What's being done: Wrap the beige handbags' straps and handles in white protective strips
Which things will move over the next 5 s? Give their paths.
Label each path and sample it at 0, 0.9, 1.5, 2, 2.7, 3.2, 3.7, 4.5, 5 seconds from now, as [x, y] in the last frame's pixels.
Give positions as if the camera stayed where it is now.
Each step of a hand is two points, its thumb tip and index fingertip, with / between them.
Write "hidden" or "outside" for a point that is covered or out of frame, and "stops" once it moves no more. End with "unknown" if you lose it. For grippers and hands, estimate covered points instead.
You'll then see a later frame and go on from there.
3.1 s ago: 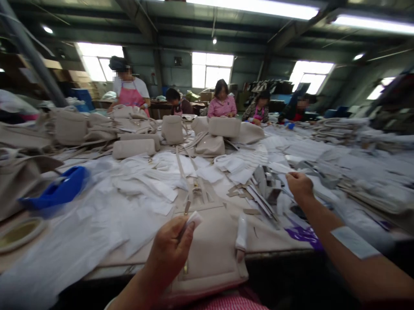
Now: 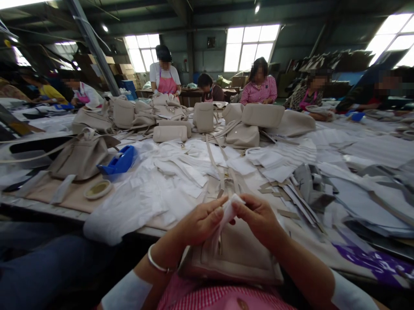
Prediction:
beige handbag: [236, 250] [236, 250] [236, 250] [236, 250] [236, 250] [236, 250] [236, 250] [236, 250] [233, 236]
white foam handle wrap: [230, 208] [234, 222] [233, 212] [233, 210] [232, 207] [226, 219] [227, 209] [222, 207] [199, 209]
left hand: [226, 210]/[238, 208] [221, 235]/[227, 245] [224, 225]/[220, 245] unknown
right hand: [234, 204]/[234, 214] [218, 230]/[221, 231] [291, 187]/[288, 186] [329, 179]/[330, 179] [282, 203]/[282, 208] [221, 224]/[226, 235] [223, 228]/[220, 227] [219, 221]/[221, 231] [250, 205]/[247, 210]

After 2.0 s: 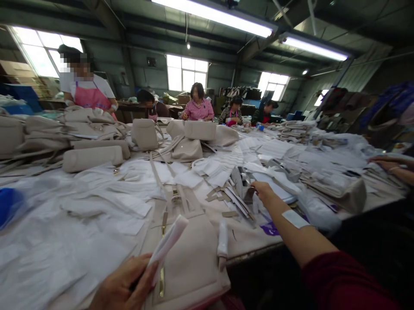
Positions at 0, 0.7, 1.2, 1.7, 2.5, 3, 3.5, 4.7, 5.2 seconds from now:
beige handbag: [186, 261] [186, 261] [186, 261] [186, 261] [186, 261] [178, 270] [187, 270] [192, 266] [189, 269]
white foam handle wrap: [157, 247] [160, 243] [140, 271] [146, 254] [142, 249] [118, 261] [143, 262] [144, 266] [157, 260]
right hand: [249, 178]/[250, 178] [213, 214]/[216, 219] [151, 269]/[158, 281] [152, 274]/[148, 275] [147, 266]/[151, 278] [183, 230]/[182, 235] [228, 243]/[222, 241] [214, 215]/[212, 223] [204, 221]/[205, 224]

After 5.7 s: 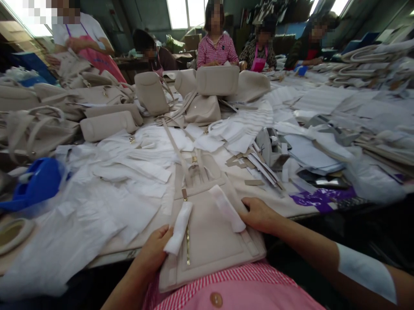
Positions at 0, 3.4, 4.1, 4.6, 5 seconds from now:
beige handbag: [208, 232] [216, 232] [217, 219] [208, 219] [214, 220]
white foam handle wrap: [179, 228] outside [188, 218] [176, 214] [170, 216]
white foam sheet: hidden [205, 196] [212, 183] [207, 196] [204, 208]
left hand: [180, 225]/[180, 235] [209, 240]/[213, 235] [184, 234]/[183, 231] [181, 217]/[175, 227] [171, 217]/[163, 240]
right hand: [234, 214]/[239, 214] [219, 243]/[226, 253] [235, 211]/[229, 199] [228, 240]/[216, 234] [240, 205]/[234, 205]

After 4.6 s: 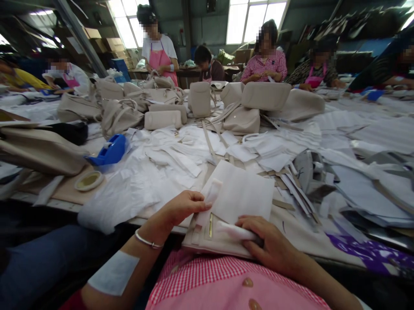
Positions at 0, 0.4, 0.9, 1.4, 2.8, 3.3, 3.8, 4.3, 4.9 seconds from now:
beige handbag: [230, 220] [235, 223] [233, 222] [234, 221] [228, 220] [228, 216] [234, 191] [232, 185] [237, 206]
white foam handle wrap: [208, 202] [201, 203] [206, 205] [195, 208] stops
white foam sheet: [239, 196] [234, 206] [234, 200] [234, 200] [227, 206] stops
left hand: [214, 206]/[205, 213] [204, 204]/[193, 220] [197, 207]/[197, 198] [202, 204]/[197, 211] [225, 154]/[223, 158] [236, 93]/[237, 101] outside outside [231, 134]/[240, 128]
right hand: [249, 244]/[238, 234] [268, 216]/[260, 215] [269, 206]/[259, 206] [264, 200]/[263, 199] [228, 154]/[228, 155] [229, 104]/[232, 96] outside outside/[229, 19] [241, 121]/[237, 110]

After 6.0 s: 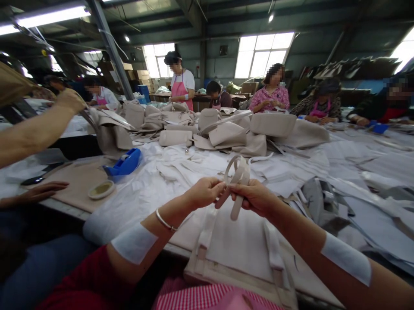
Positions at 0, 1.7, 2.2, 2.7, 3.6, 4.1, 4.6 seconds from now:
beige handbag: [238, 254] hidden hidden [232, 239] hidden hidden [236, 249]
thin translucent white strip: hidden hidden [130, 198] [140, 210] [143, 213] [142, 246] [140, 291]
left hand: [229, 185]/[230, 188] [140, 183]/[137, 178] [128, 189]/[127, 179] [137, 208]/[142, 201] [149, 201]/[149, 206] unknown

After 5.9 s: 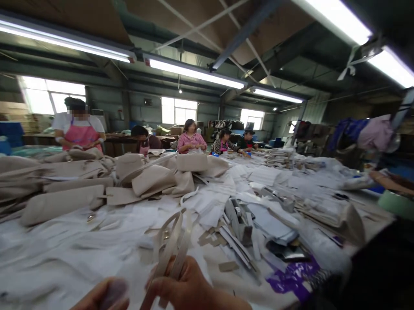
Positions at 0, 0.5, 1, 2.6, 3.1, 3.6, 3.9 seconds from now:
beige handbag: [171, 280] outside outside hidden outside outside outside
thin translucent white strip: hidden hidden [119, 294] outside stops

